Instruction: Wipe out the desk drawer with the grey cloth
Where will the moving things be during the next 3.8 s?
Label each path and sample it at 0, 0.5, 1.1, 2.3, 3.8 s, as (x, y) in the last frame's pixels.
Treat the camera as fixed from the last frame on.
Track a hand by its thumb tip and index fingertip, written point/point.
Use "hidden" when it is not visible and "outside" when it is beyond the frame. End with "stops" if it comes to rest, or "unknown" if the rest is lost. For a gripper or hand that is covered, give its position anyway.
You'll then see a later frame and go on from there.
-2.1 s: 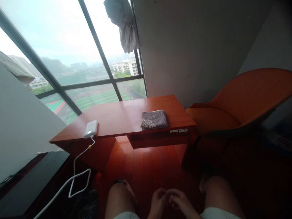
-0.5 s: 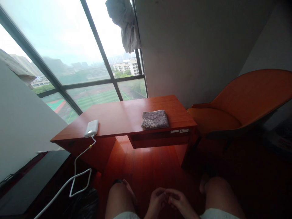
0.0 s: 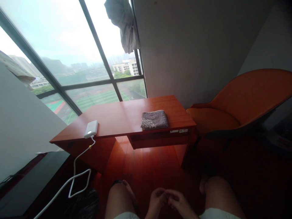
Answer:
right hand: (169, 200)/(165, 192) (169, 201)/(165, 193) (170, 196)/(166, 192) (170, 208)/(162, 191) (170, 152)/(170, 151)

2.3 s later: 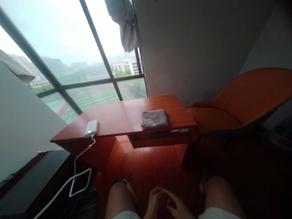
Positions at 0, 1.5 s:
right hand: (170, 208)/(162, 191) (170, 151)/(171, 151)

